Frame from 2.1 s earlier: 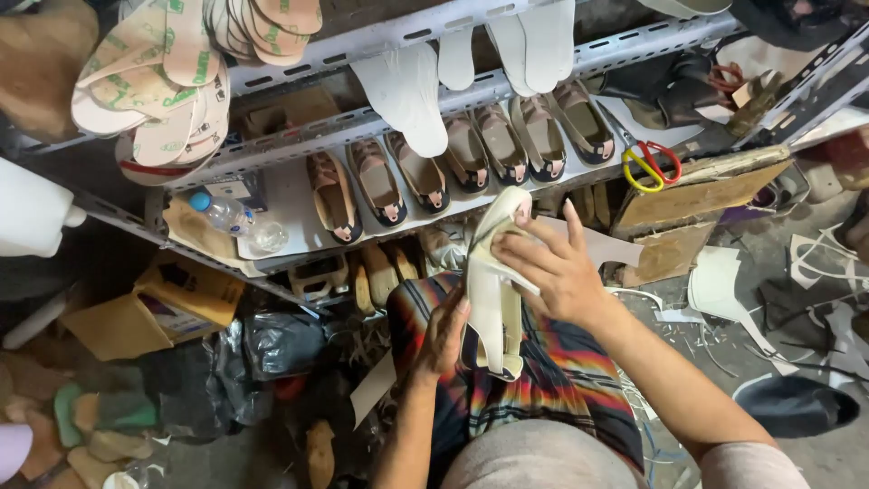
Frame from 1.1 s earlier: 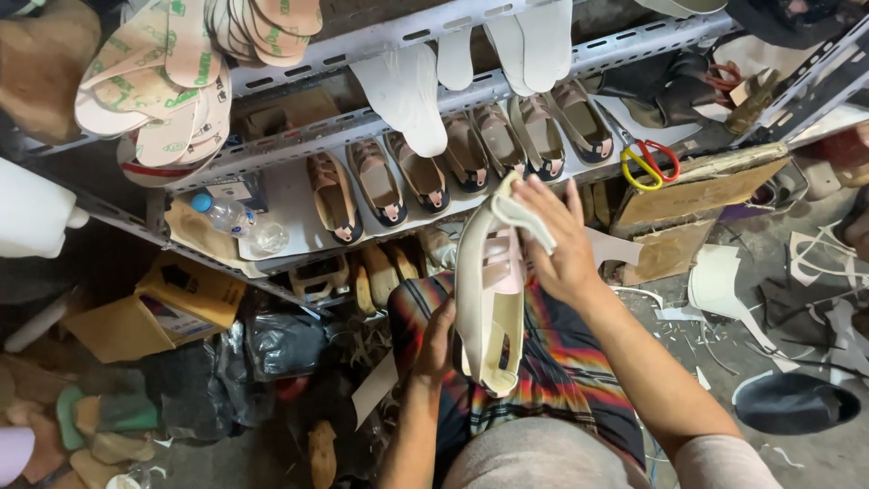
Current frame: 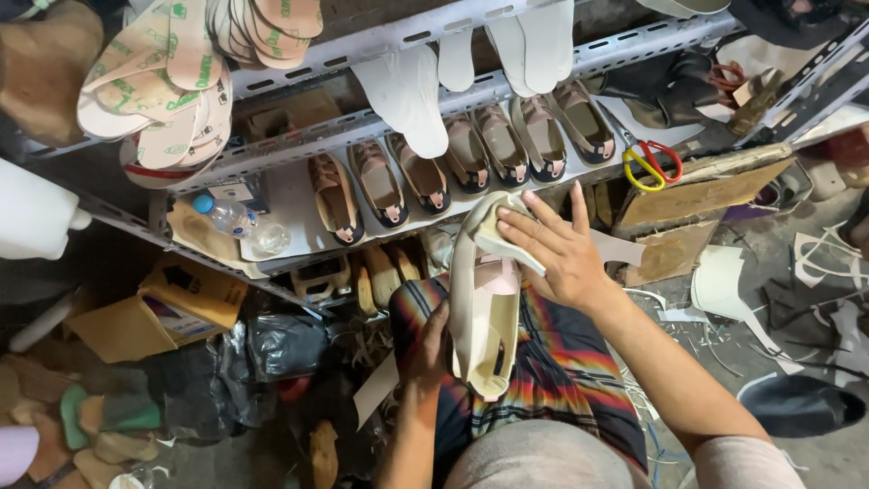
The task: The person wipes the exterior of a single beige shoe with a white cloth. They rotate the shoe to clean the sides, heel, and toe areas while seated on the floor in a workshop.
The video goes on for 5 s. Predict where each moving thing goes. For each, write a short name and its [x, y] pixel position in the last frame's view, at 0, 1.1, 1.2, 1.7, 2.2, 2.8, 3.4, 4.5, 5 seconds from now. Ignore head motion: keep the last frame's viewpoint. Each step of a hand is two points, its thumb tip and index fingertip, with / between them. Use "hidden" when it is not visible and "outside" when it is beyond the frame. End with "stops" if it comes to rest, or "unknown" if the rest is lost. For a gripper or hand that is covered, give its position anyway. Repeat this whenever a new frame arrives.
beige shoe with pink straps: [486, 296] [489, 290] [488, 291] [478, 288] [478, 285] [473, 283] [484, 271] [481, 273] [479, 281]
folded white wiping cloth: [504, 234] [506, 234] [502, 241] [503, 238] [500, 248] [485, 265] [488, 266] [535, 233] [512, 255]
left hand: [468, 303]/[460, 301] [460, 289]/[475, 267] [459, 286]/[476, 268] [441, 287]/[467, 285] [450, 286]/[479, 289] [447, 283]/[464, 274] [454, 283]/[474, 272] [445, 297]/[456, 267] [445, 302]/[454, 268]
right hand: [518, 257]/[495, 225] [507, 254]/[503, 217] [504, 261]/[497, 226] [511, 261]/[497, 225] [510, 267]/[495, 236] [502, 284]/[479, 256] [494, 286]/[479, 255] [541, 253]/[532, 222] [516, 269]/[501, 234]

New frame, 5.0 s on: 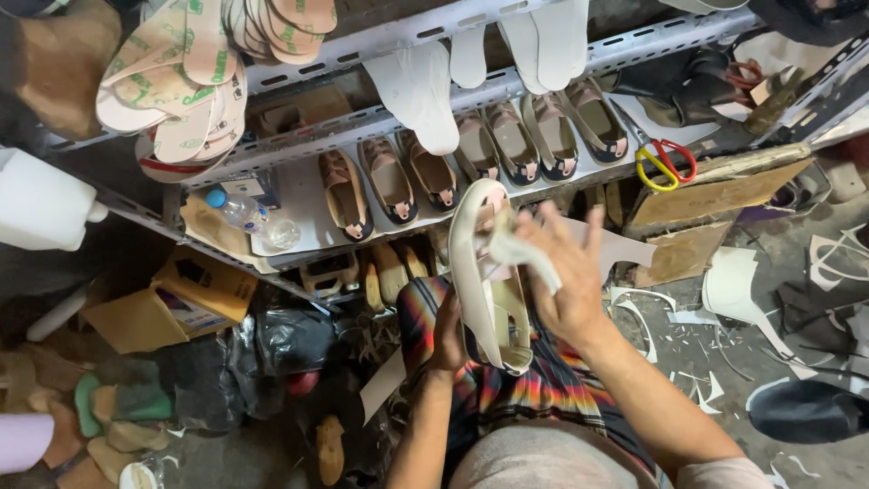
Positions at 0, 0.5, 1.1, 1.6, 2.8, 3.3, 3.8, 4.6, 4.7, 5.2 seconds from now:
beige shoe with pink straps: [487, 277] [494, 279] [495, 289] [497, 299] [488, 295] [486, 291] [486, 287] [482, 281] [488, 286] [489, 287]
folded white wiping cloth: [521, 251] [556, 223] [485, 254] [508, 234] [557, 214] [520, 231] [514, 233] [547, 226] [523, 235] [512, 239]
left hand: [453, 297]/[462, 264] [459, 296]/[480, 272] [460, 295]/[485, 289] [461, 315]/[487, 304] [466, 345]/[456, 295] [444, 293]/[470, 292] [446, 295]/[462, 298] [450, 291]/[436, 284] [476, 301]/[476, 281] [469, 287]/[483, 282]
right hand: [525, 265]/[511, 230] [555, 243]/[552, 203] [487, 272]/[479, 236] [519, 264]/[496, 235] [577, 223]/[546, 202] [543, 270]/[512, 230] [540, 257]/[509, 229] [575, 241]/[541, 222] [551, 251]/[516, 232] [543, 257]/[505, 236]

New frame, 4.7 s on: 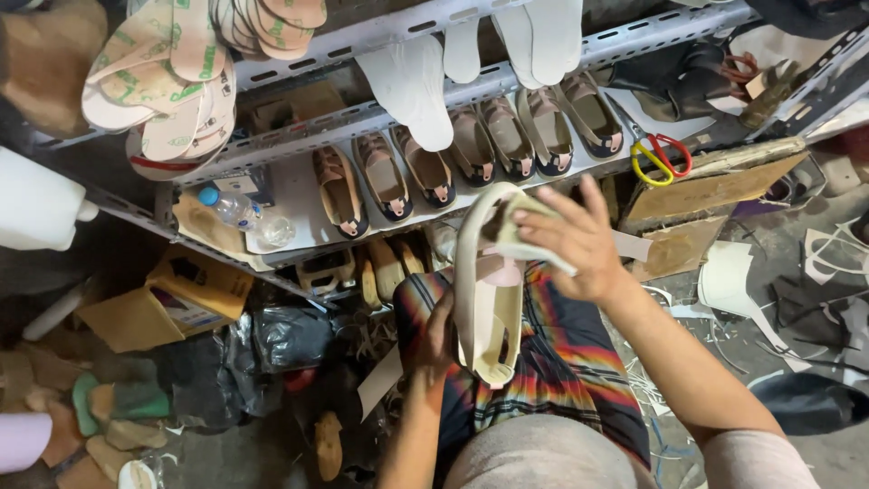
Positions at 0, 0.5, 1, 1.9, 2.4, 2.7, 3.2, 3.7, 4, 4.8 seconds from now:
folded white wiping cloth: [523, 235] [512, 240] [510, 239] [532, 219] [540, 219] [499, 258] [504, 264] [510, 255] [533, 243] [526, 278]
left hand: [475, 302]/[475, 281] [469, 287]/[483, 282] [461, 310]/[466, 285] [429, 292]/[430, 291] [459, 295]/[457, 294] [454, 283]/[475, 284] [453, 289]/[476, 290] [453, 289]/[472, 285] [446, 304]/[450, 285] [438, 287]/[462, 280]
right hand: [551, 252]/[516, 232] [543, 257]/[505, 237] [540, 258]/[502, 239] [557, 240]/[529, 216] [565, 227]/[532, 212] [525, 281]/[493, 257] [532, 289]/[497, 266] [533, 278]/[507, 254] [562, 253]/[530, 237] [552, 300]/[520, 277]

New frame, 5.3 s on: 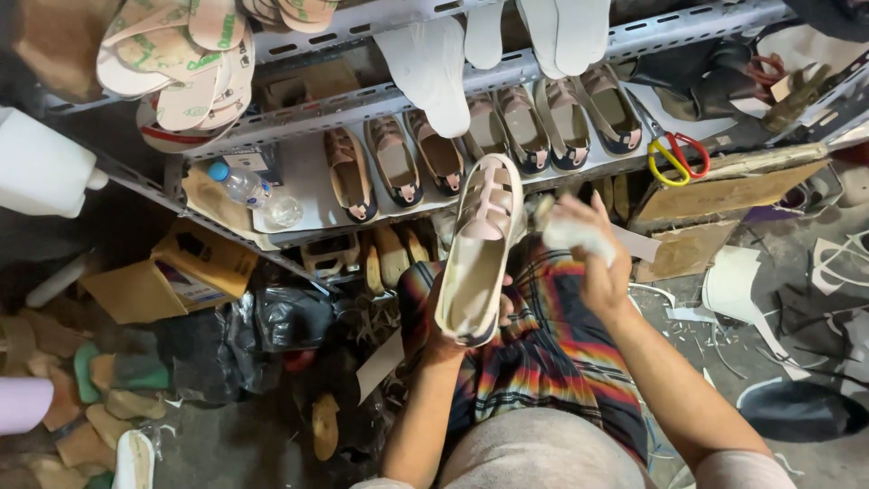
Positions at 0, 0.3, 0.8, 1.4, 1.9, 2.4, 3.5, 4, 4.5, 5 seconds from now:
beige shoe with pink straps: [479, 250] [480, 251] [485, 245] [495, 223] [488, 219] [484, 226] [456, 252] [454, 253] [448, 255] [460, 245]
folded white wiping cloth: [572, 231] [522, 222] [516, 231] [517, 268] [519, 271] [571, 245] [524, 267] [549, 244] [544, 247] [566, 237]
left hand: [450, 277]/[500, 283] [443, 278]/[494, 263] [451, 264]/[490, 249] [470, 238]/[511, 228] [471, 230]/[500, 214] [462, 229]/[490, 212] [511, 251]/[485, 229] [509, 256]/[478, 235] [506, 260]/[475, 235] [489, 255]/[476, 230]
right hand: [585, 249]/[556, 232] [534, 238]/[522, 201] [529, 253]/[510, 212] [530, 283]/[504, 246] [533, 287]/[507, 256] [564, 246]/[551, 253] [520, 278]/[514, 253] [548, 248]/[542, 231] [545, 251]/[539, 233] [567, 243]/[569, 216]

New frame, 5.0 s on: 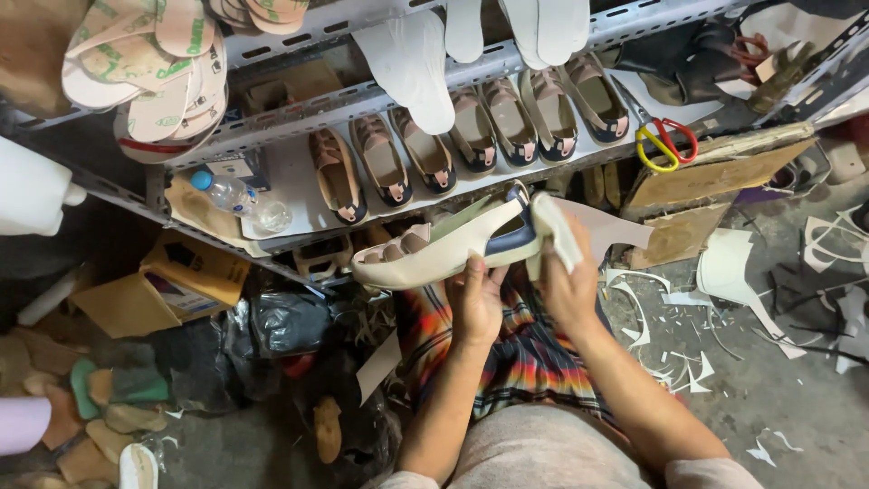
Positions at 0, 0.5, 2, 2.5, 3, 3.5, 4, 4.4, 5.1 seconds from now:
beige shoe with pink straps: [448, 244] [457, 229] [442, 219] [443, 219] [454, 223] [456, 219] [445, 241] [448, 250] [451, 246]
folded white wiping cloth: [554, 231] [527, 269] [518, 252] [522, 236] [553, 243] [510, 277] [550, 234] [500, 261] [468, 294]
left hand: [478, 253]/[464, 228] [441, 246]/[473, 219] [445, 249]/[454, 226] [452, 248]/[457, 222] [438, 242]/[458, 217] [452, 243]/[469, 225] [513, 260]/[482, 233] [507, 268]/[485, 242] [502, 265]/[480, 241]
right hand: [556, 237]/[556, 210] [518, 275]/[515, 255] [516, 270]/[509, 232] [517, 251]/[510, 215] [553, 256]/[548, 223] [511, 298]/[503, 263] [550, 246]/[557, 208] [503, 272]/[496, 237] [472, 329]/[453, 280]

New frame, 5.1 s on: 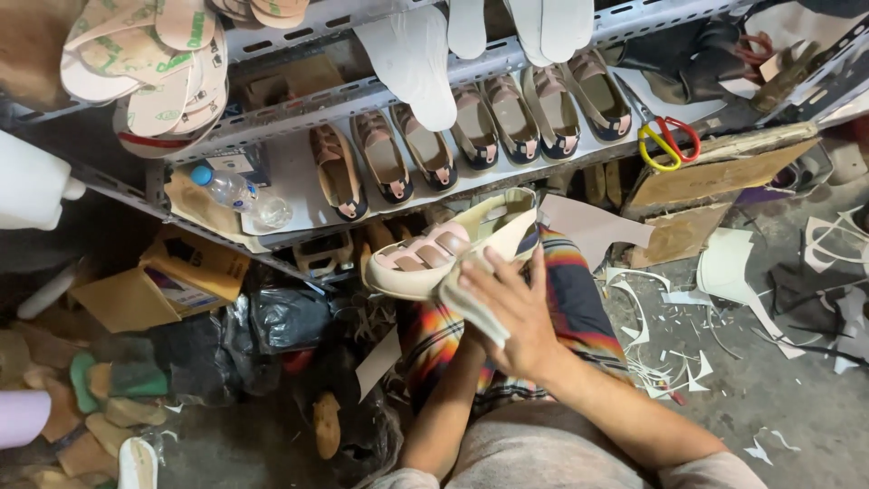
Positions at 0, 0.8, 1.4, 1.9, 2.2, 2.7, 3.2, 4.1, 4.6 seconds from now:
beige shoe with pink straps: [454, 246] [442, 240] [456, 225] [468, 217] [480, 218] [496, 226] [487, 248] [507, 301] [516, 295]
folded white wiping cloth: [471, 296] [610, 216] [527, 262] [540, 254] [505, 297] [490, 282] [512, 279] [528, 260] [572, 205]
left hand: [505, 266]/[483, 241] [497, 259]/[467, 229] [446, 240]/[478, 236] [431, 251]/[481, 236] [438, 250]/[478, 244] [443, 259]/[502, 263] [460, 278]/[507, 269] [453, 305]/[463, 275] [474, 314]/[495, 300]
right hand: [475, 332]/[456, 282] [607, 224]/[612, 192] [523, 277]/[519, 244] [541, 273]/[541, 236] [516, 316]/[492, 286] [501, 303]/[480, 269] [521, 296]/[507, 261] [527, 278]/[515, 249] [572, 219]/[570, 196]

